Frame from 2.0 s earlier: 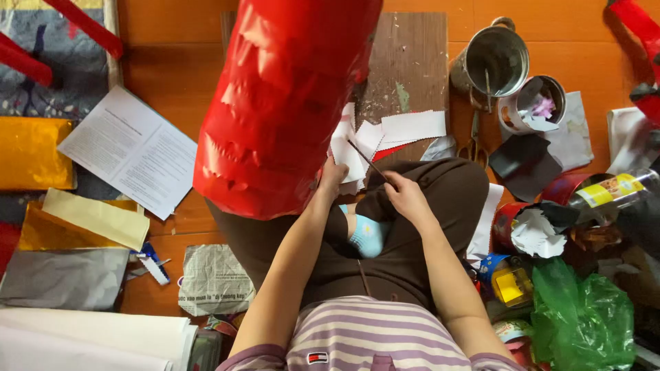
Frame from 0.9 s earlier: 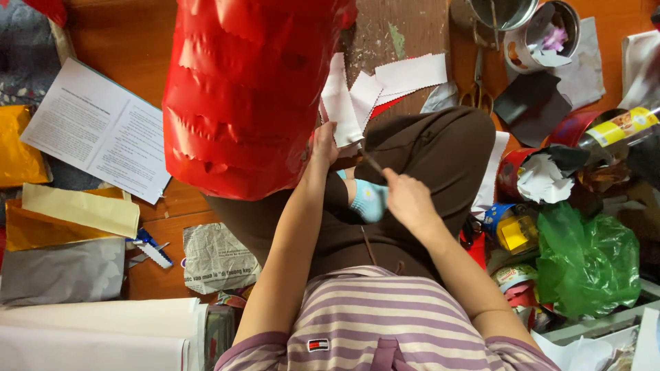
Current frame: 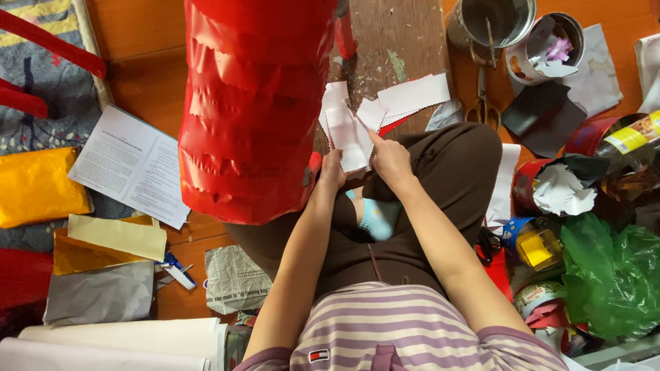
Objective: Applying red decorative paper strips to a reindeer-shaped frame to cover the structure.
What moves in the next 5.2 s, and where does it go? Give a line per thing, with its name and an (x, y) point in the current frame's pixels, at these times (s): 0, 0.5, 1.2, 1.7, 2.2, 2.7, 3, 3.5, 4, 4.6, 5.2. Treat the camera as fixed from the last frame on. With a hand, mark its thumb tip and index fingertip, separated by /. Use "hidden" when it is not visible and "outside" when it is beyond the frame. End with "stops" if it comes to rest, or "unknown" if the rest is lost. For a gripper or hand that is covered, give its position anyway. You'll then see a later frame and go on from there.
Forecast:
thin wooden glue stick: (362, 126) hidden hidden hidden hidden hidden (508, 68) stops
red paper strip with white back: (342, 128) (345, 132) (360, 143) (362, 170) (370, 224) (354, 234) (305, 151) outside outside outside outside
left hand: (344, 150)/(345, 149) (345, 152)/(344, 147) (340, 135)/(358, 138) (359, 193)/(332, 154) (342, 249)/(339, 246) (283, 298)/(291, 287) (229, 168)/(229, 152) outside outside outside outside
right hand: (381, 150)/(370, 133) (438, 102)/(434, 79) (376, 137)/(370, 133) (387, 165)/(380, 161) (427, 212)/(418, 212) (402, 175)/(390, 170) (370, 103)/(368, 106) outside outside outside outside

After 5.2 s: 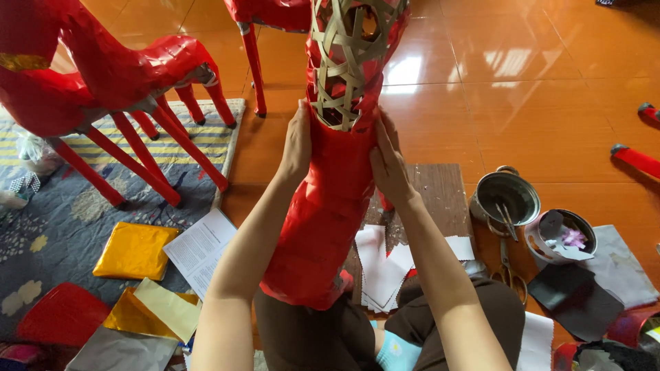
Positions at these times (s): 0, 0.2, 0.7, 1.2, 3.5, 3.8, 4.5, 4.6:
thin wooden glue stick: (504, 221) (504, 221) (504, 221) hidden hidden (479, 209) hidden hidden
red paper strip with white back: (342, 146) (341, 149) (342, 140) (343, 131) stops
red paper strip with white back: (372, 260) (372, 260) (372, 260) (373, 256) (377, 259) (372, 252) (373, 244) (375, 241)
left hand: (302, 101)/(317, 93) (302, 98)/(335, 106) (282, 135)/(284, 119) (376, 284)/(379, 288) (364, 277)/(367, 257) (367, 278)/(376, 259) (378, 282)/(382, 261) (380, 282)/(384, 262)
right hand: (375, 144)/(376, 114) (377, 146)/(375, 118) (414, 195)/(418, 176) (384, 293)/(386, 277) (480, 218)/(487, 215) (477, 235)/(479, 228) (474, 242)/(473, 241) (472, 241)/(472, 241)

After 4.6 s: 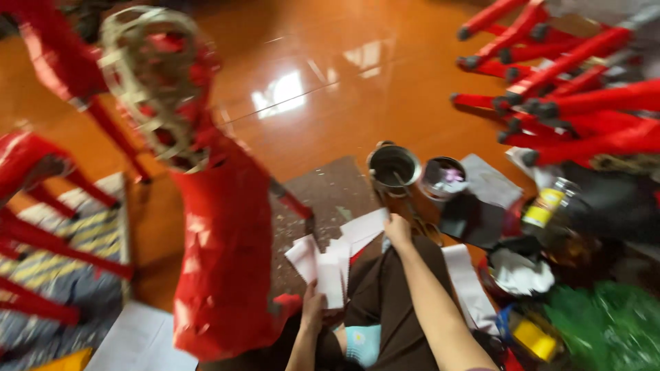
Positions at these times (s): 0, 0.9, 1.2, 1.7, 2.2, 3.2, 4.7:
thin wooden glue stick: hidden hidden (354, 276) (314, 263) (346, 305) (328, 263) (378, 188)
left hand: (324, 299)/(321, 277) (322, 282)/(312, 271) (322, 287)/(318, 278) (325, 291)/(321, 283) (318, 289)/(320, 287) (318, 290)/(319, 290) (310, 282)/(314, 275)
right hand: (386, 220)/(387, 220) (390, 218)/(386, 209) (354, 274)/(350, 266) (332, 273)/(321, 271) (365, 319)/(354, 309) (343, 280)/(336, 271) (328, 275)/(326, 278)

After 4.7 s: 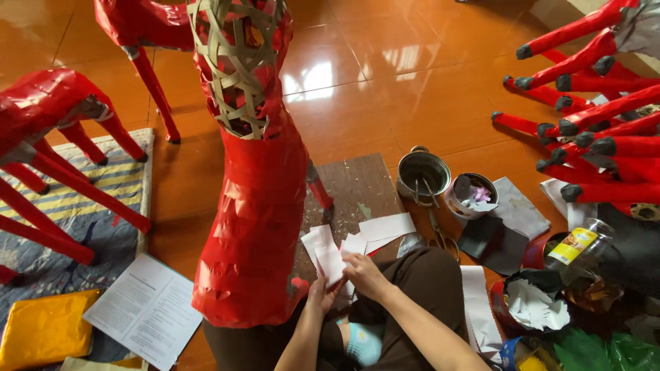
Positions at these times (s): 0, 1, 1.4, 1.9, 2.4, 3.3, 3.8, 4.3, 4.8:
red paper strip with white back: (327, 255) (333, 252) (334, 257) (288, 200) (255, 123) (252, 117) (253, 118) (263, 110) (270, 110)
left hand: (328, 274)/(332, 268) (326, 271)/(322, 268) (311, 282)/(313, 271) (228, 231)/(222, 219) (180, 105)/(196, 106) (184, 110)/(194, 103) (184, 106)/(201, 101) (199, 100)/(212, 100) (232, 99)/(246, 89)
right hand: (350, 272)/(349, 274) (335, 267)/(330, 257) (338, 272)/(325, 256) (313, 186)/(311, 191) (287, 100)/(279, 110) (261, 124)/(266, 130) (260, 124)/(264, 129) (276, 113)/(280, 96) (262, 123)/(258, 110)

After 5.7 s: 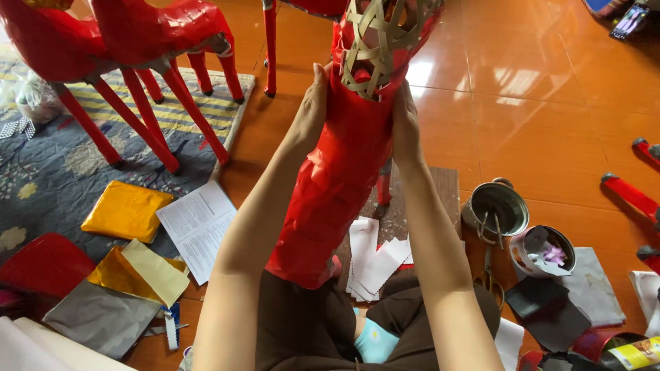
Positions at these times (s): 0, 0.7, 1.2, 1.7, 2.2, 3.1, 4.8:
red paper strip with white back: (359, 111) (364, 116) (341, 112) stops
red paper strip with white back: (363, 249) (363, 249) (363, 249) (368, 258) (368, 260) (376, 284) (367, 288)
left hand: (316, 64)/(351, 57) (324, 71)/(338, 55) (320, 65)/(327, 50) (371, 295)/(378, 294) (368, 280)/(371, 281) (381, 293)/(383, 273) (366, 288)/(369, 283)
right hand: (398, 81)/(388, 62) (394, 129)/(409, 103) (408, 157)/(417, 137) (379, 286)/(382, 272) (373, 275)/(378, 272) (386, 282)/(385, 300) (477, 253)/(490, 256)

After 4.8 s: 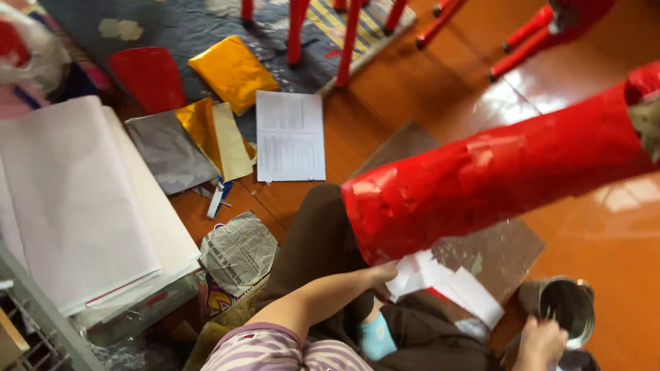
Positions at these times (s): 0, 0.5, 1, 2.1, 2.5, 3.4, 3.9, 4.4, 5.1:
thin wooden glue stick: hidden hidden (536, 298) (533, 288) (526, 287) (531, 291) (509, 280) (450, 263) (432, 265)
red paper strip with white back: (410, 273) (409, 275) (411, 266) (409, 243) (412, 243) (412, 253) (414, 251) (415, 260) (415, 244)
left hand: (409, 273)/(413, 270) (400, 259)/(406, 254) (362, 229)/(372, 225) (393, 252)/(399, 249) (395, 253)/(400, 247) (402, 254)/(400, 241) (407, 249)/(408, 254) (410, 259)/(401, 258) (399, 260)/(397, 251)

